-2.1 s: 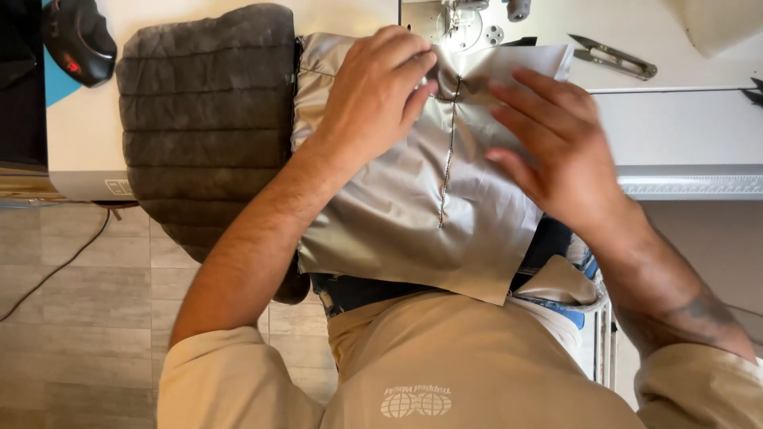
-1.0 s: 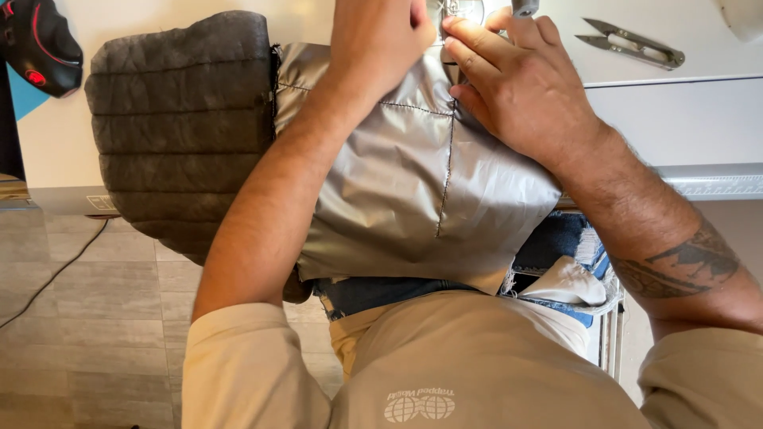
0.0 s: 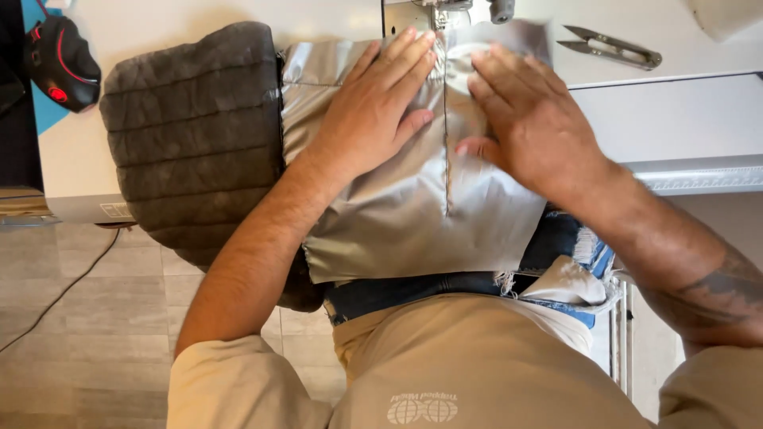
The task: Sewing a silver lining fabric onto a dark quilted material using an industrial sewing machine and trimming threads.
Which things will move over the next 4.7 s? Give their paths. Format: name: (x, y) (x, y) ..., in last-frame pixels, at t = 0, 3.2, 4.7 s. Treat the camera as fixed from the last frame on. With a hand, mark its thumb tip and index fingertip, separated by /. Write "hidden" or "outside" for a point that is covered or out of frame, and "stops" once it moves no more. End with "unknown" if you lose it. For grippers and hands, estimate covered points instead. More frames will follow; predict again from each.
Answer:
dark quilted piece with silver lining: (330, 157) (327, 143) (322, 131)
left hand: (434, 114)/(439, 48) (432, 106)/(451, 53) (433, 99)/(451, 44)
right hand: (457, 149)/(466, 77) (574, 114)/(599, 28) (464, 85)/(489, 20)

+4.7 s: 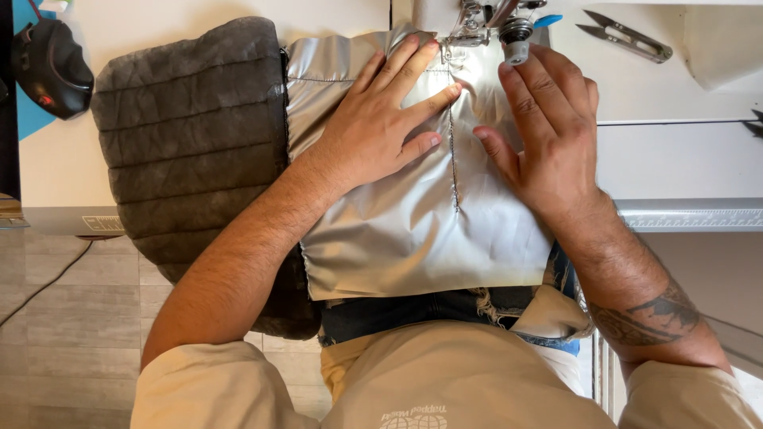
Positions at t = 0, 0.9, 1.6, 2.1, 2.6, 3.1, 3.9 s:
dark quilted piece with silver lining: (328, 162) (331, 168) (335, 164) (331, 160) (330, 152) (330, 153) (332, 140)
left hand: (440, 136)/(460, 85) (466, 62)/(460, 50) (403, 82)/(398, 47) (464, 128)/(429, 43) (461, 121)/(428, 38) (463, 126)/(433, 39) (427, 284)/(453, 213)
right hand: (476, 130)/(503, 70) (488, 126)/(509, 77) (482, 131)/(505, 75) (473, 147)/(508, 68) (466, 153)/(507, 64) (471, 135)/(485, 97) (486, 269)/(480, 243)

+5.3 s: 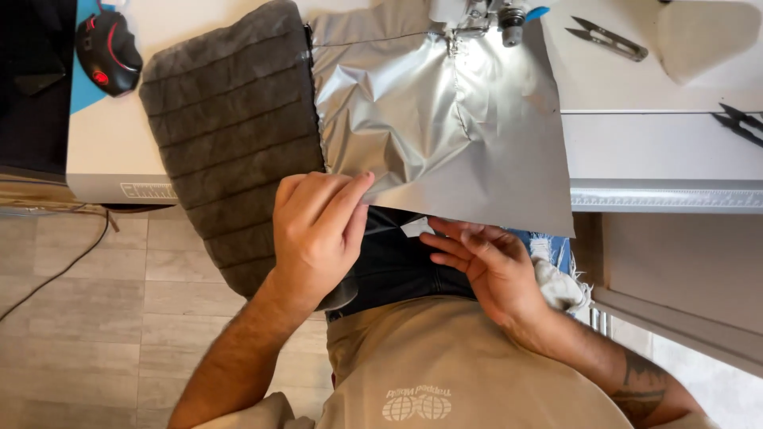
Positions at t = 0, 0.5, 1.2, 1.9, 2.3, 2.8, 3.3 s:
dark quilted piece with silver lining: (352, 131) (343, 130) (359, 144) (357, 141) (355, 139) (349, 131) (345, 114)
left hand: (364, 193)/(374, 177) (327, 181)/(332, 162) (390, 166)/(371, 109) (385, 172)/(369, 102) (380, 167)/(361, 87) (376, 152)/(347, 73) (374, 132)/(345, 55)
right hand: (464, 234)/(449, 232) (450, 215)/(428, 205) (413, 264)/(413, 223) (404, 243)/(399, 267) (462, 246)/(460, 213) (460, 218)/(460, 177) (458, 201)/(459, 157)

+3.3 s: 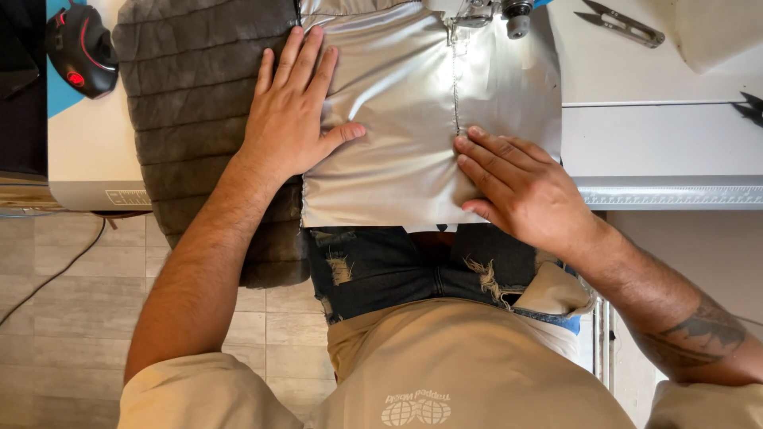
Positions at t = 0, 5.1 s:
dark quilted piece with silver lining: (335, 111) (257, 177)
left hand: (367, 129)/(333, 45) (167, 142)/(105, 132)
right hand: (458, 203)/(458, 156) (633, 60)/(651, 35)

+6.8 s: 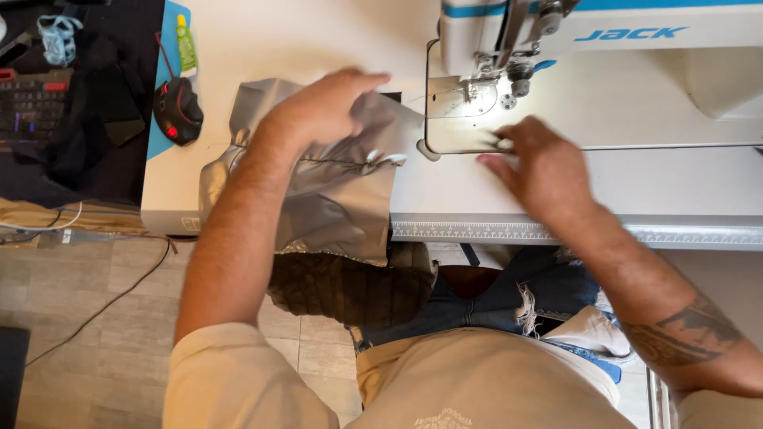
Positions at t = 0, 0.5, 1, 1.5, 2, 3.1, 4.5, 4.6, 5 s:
dark quilted piece with silver lining: (312, 210) (308, 172) (315, 197) (348, 252) (362, 245) (381, 274) (374, 195) (374, 193) (371, 185)
metal thread snips: (505, 144) (546, 130) (586, 90) stops
left hand: (348, 133)/(392, 79) (300, 62)/(314, 39) (332, 223)/(332, 207) (443, 377)/(456, 351) (368, 145)/(352, 105) (406, 228)/(414, 202) (449, 132)/(448, 96) (451, 131)/(450, 91) (452, 97)/(441, 86)
right hand: (479, 160)/(497, 134) (525, 137)/(541, 106) (522, 140)/(541, 110) (429, 201)/(421, 167) (431, 188)/(423, 165) (416, 216)/(430, 219) (473, 178)/(465, 134) (468, 176)/(467, 134) (464, 175)/(470, 128)

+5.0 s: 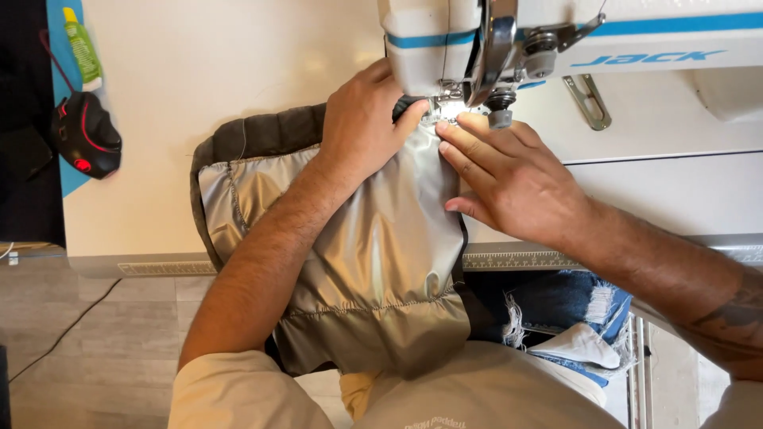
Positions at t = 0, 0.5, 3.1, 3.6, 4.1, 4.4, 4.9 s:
dark quilted piece with silver lining: (334, 223) (333, 206) (326, 206) (335, 218) (329, 213) stops
left hand: (425, 103)/(410, 90) (415, 80)/(404, 83) (449, 185)/(448, 134) (428, 161)/(441, 122) (421, 160)/(437, 135) (421, 158)/(437, 137) (427, 176)/(438, 151)
right hand: (443, 204)/(447, 145) (446, 190)/(453, 131) unknown

